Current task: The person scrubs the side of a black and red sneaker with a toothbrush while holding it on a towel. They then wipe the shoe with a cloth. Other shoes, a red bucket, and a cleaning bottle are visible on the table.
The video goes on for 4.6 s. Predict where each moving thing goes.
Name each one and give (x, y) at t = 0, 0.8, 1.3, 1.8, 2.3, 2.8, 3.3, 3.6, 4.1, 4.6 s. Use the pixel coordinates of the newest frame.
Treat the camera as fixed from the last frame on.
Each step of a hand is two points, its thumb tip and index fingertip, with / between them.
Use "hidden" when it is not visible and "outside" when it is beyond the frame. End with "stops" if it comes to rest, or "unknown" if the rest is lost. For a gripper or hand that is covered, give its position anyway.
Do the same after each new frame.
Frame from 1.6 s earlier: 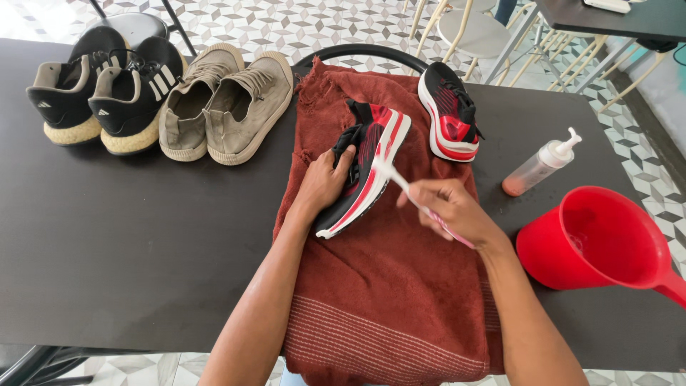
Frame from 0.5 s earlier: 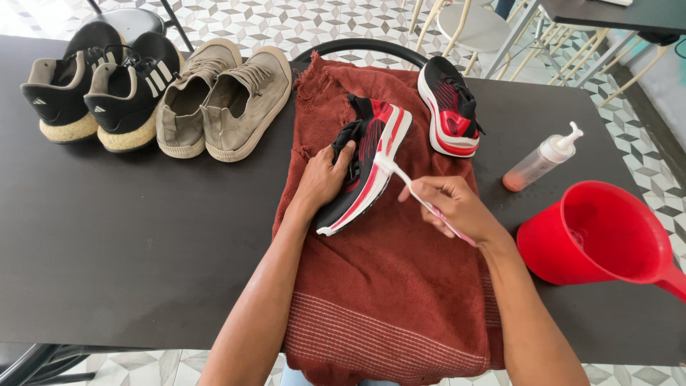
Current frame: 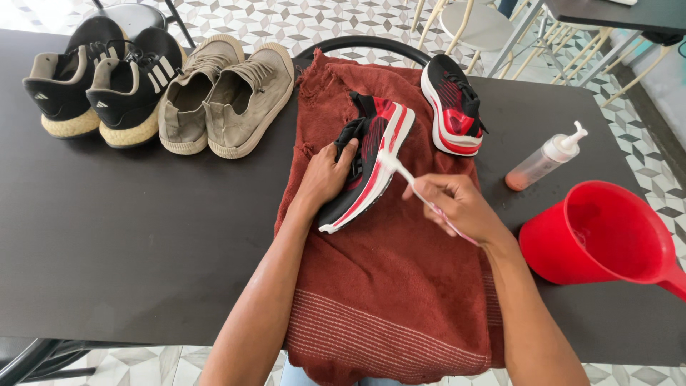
white and pink toothbrush: (426, 198) (428, 193) (425, 184) (423, 193) (396, 248) (380, 260) (374, 264) (376, 259) (407, 239) (403, 230)
right hand: (419, 199)/(405, 207) (425, 183)/(410, 192) (422, 173)/(408, 179) (419, 177)/(406, 182) (384, 241)/(376, 253) (365, 263)/(371, 274) (361, 262)/(367, 274) (358, 262)/(367, 274) (399, 232)/(387, 246) (392, 232)/(380, 245)

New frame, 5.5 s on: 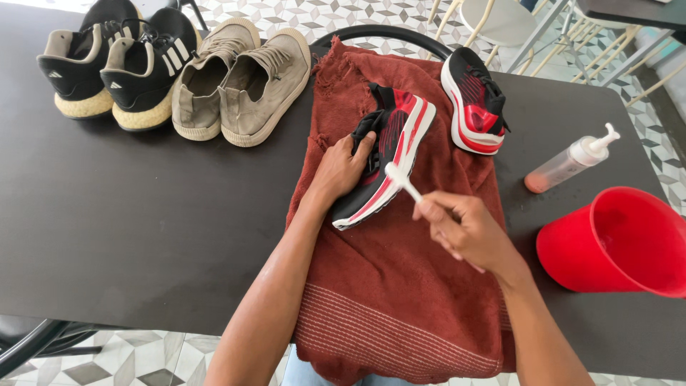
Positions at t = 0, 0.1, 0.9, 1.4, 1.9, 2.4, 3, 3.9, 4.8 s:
white and pink toothbrush: (431, 211) (432, 219) (437, 205) (442, 174) (438, 174) (439, 176) (445, 171) (447, 171) (440, 183)
right hand: (419, 213)/(407, 226) (428, 205)/(414, 220) (428, 195)/(415, 211) (437, 167)/(421, 179) (433, 168)/(419, 175) (434, 171)/(420, 179) (446, 169)/(432, 177) (444, 170)/(445, 193) (435, 187)/(435, 208)

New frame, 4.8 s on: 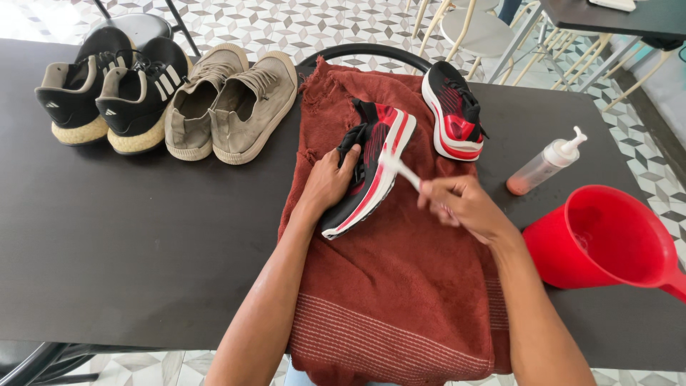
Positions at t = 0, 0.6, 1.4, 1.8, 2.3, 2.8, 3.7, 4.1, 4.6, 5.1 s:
white and pink toothbrush: (424, 190) (426, 190) (430, 180) (427, 205) (422, 222) (427, 193) (428, 188) (428, 192) (421, 188) (418, 204)
right hand: (420, 193)/(421, 214) (426, 182)/(420, 196) (426, 186)/(423, 205) (422, 202)/(424, 221) (421, 213)/(419, 229) (427, 184)/(423, 203) (424, 194)/(421, 212) (429, 184)/(426, 203) (417, 188)/(414, 206) (412, 203)/(413, 222)

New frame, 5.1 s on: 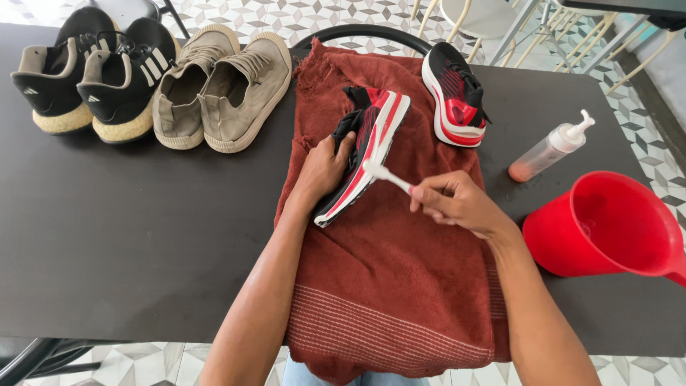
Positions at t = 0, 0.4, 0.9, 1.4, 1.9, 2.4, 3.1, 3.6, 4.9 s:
white and pink toothbrush: (417, 193) (421, 178) (420, 174) (432, 171) (434, 169) (434, 164) (430, 187) (416, 214) (391, 237)
left hand: (353, 134)/(347, 156) (353, 134)/(347, 156) (358, 135)/(352, 154) (360, 137)/(355, 152) (362, 137)/(359, 150) (365, 137)/(362, 150) (360, 136)/(359, 149) (356, 140)/(353, 153) (354, 137)/(351, 157)
right hand: (411, 192)/(412, 212) (417, 181)/(415, 202) (416, 174)/(415, 197) (427, 173)/(428, 197) (432, 174)/(433, 198) (430, 170)/(429, 192) (431, 179)/(432, 202) (418, 220)/(419, 237) (392, 242)/(399, 259)

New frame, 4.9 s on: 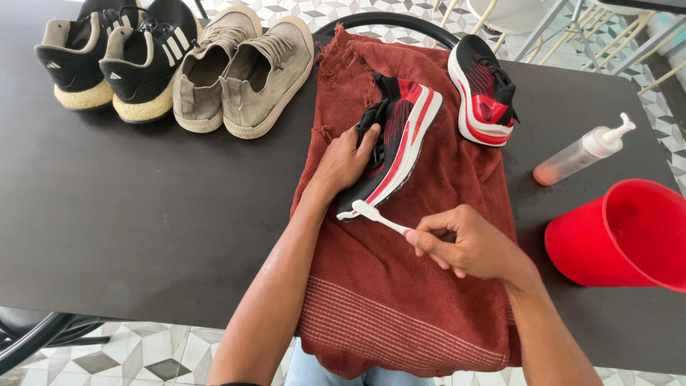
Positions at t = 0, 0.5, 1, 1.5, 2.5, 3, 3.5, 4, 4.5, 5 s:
white and pink toothbrush: (411, 234) (449, 193) (440, 200) (437, 193) (453, 167) (454, 164) (454, 179) (454, 172) (458, 174) (451, 182)
right hand: (412, 239)/(418, 256) (446, 202)/(445, 224) (445, 196)/(443, 218) (433, 199)/(434, 222) (456, 160)/(450, 185) (455, 158)/(457, 188) (454, 171)/(453, 196) (449, 175)/(450, 201) (457, 166)/(449, 181) (449, 179)/(446, 189)

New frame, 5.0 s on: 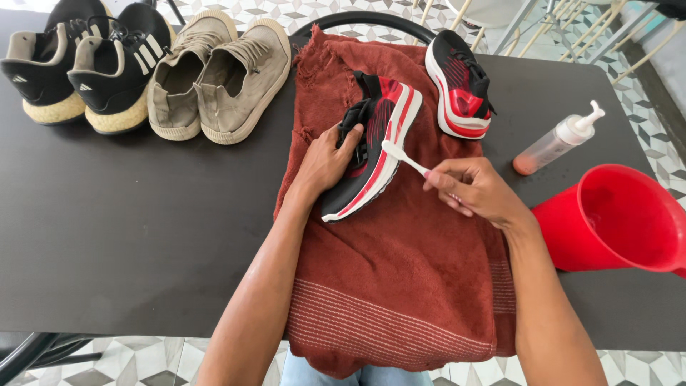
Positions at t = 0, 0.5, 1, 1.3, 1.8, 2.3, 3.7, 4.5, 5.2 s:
white and pink toothbrush: (431, 176) (428, 188) (435, 166) (435, 165) (434, 161) (435, 163) (433, 176) (433, 168) (432, 177)
right hand: (428, 173)/(427, 183) (425, 193)/(423, 195) (438, 154)/(434, 179) (432, 159)/(430, 184) (430, 160)/(431, 182) (432, 168)/(433, 191) (436, 168)/(433, 192) (437, 167)/(433, 188) (429, 189)/(429, 207)

